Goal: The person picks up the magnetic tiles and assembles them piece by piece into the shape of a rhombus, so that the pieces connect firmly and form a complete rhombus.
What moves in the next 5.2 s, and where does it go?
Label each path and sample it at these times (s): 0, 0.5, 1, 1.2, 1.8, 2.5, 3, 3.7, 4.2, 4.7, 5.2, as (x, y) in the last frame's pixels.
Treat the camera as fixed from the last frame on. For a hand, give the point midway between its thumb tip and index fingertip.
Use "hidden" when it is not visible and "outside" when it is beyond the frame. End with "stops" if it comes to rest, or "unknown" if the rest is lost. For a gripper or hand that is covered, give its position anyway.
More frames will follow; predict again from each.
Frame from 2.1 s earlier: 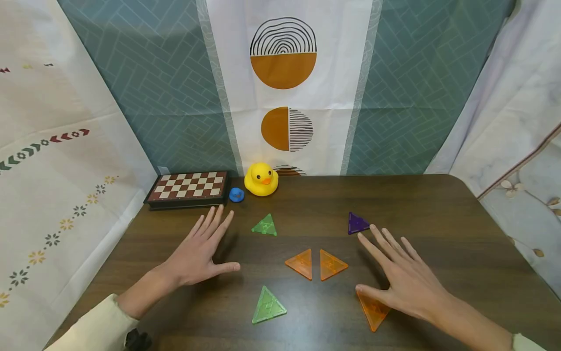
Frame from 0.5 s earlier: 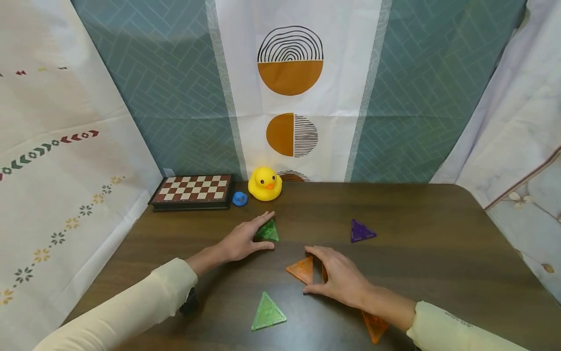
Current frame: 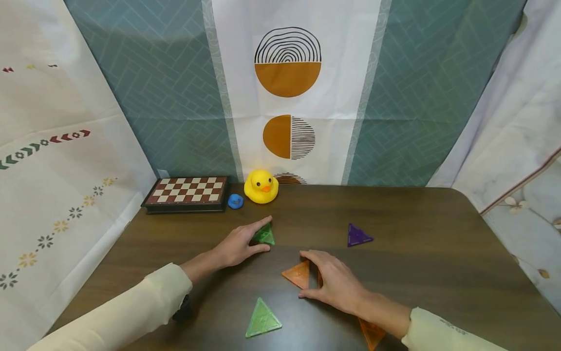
green triangular magnetic tile: (265, 236) (265, 236) (263, 238) (263, 238) (268, 240) (273, 244) (283, 246) (289, 251) (292, 257) stops
left hand: (268, 232) (268, 232) (266, 236) (267, 236) (267, 235) (270, 236) (278, 236) (285, 243) (287, 249) (291, 253) (292, 255)

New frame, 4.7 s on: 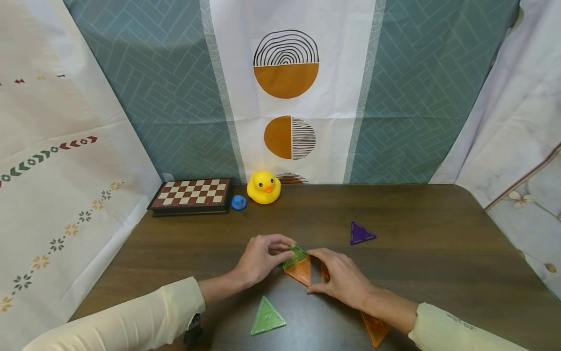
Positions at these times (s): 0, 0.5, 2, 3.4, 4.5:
left hand: (293, 252) (295, 254) (267, 290) (266, 315) (264, 309)

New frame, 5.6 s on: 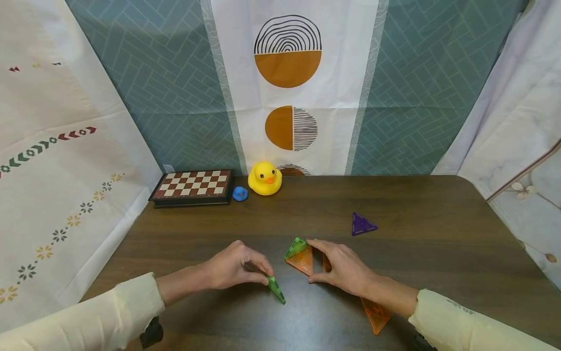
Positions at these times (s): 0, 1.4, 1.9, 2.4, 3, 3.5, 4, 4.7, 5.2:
green triangular magnetic tile: (276, 289) (300, 268) (299, 267) (299, 267) stops
left hand: (268, 283) (290, 266) (291, 265) (289, 262) (292, 254) (294, 254) stops

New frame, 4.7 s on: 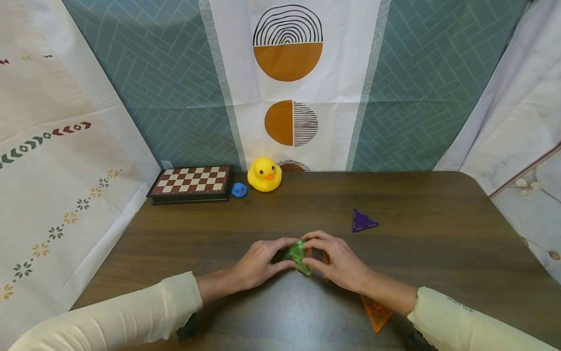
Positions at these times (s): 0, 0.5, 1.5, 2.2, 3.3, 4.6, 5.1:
left hand: (296, 254) (296, 255) (296, 256) (302, 231) (335, 275) (340, 286) unknown
right hand: (298, 257) (298, 259) (306, 258) (340, 227) (355, 221) (354, 219) (359, 216)

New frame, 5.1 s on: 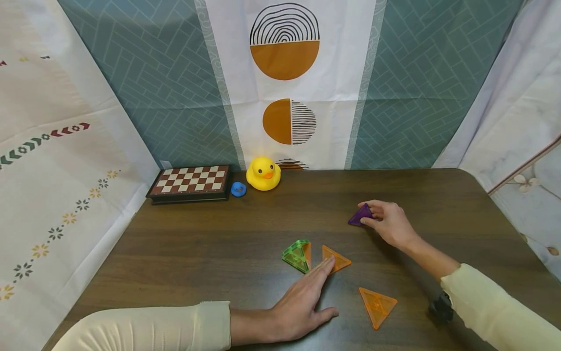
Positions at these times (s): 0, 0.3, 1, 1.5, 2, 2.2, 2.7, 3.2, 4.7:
purple triangular magnetic tile: (360, 215) (356, 218) (347, 226) (341, 236) (338, 242) (336, 244) stops
right hand: (358, 214) (356, 216) (347, 225) (341, 233) (338, 239) (336, 241) (337, 244) (337, 246) (364, 285)

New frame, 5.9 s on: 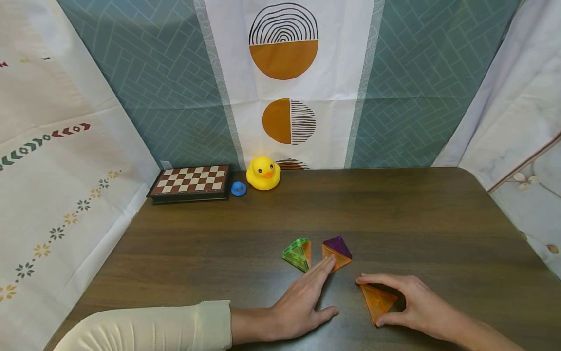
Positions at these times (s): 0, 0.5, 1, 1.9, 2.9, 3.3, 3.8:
orange triangular magnetic tile: (378, 301) (377, 295) (370, 290) (357, 283) (341, 268) (339, 266) (339, 264)
right hand: (363, 300) (366, 294) (369, 287) (359, 282) (344, 271) (343, 267) (344, 264)

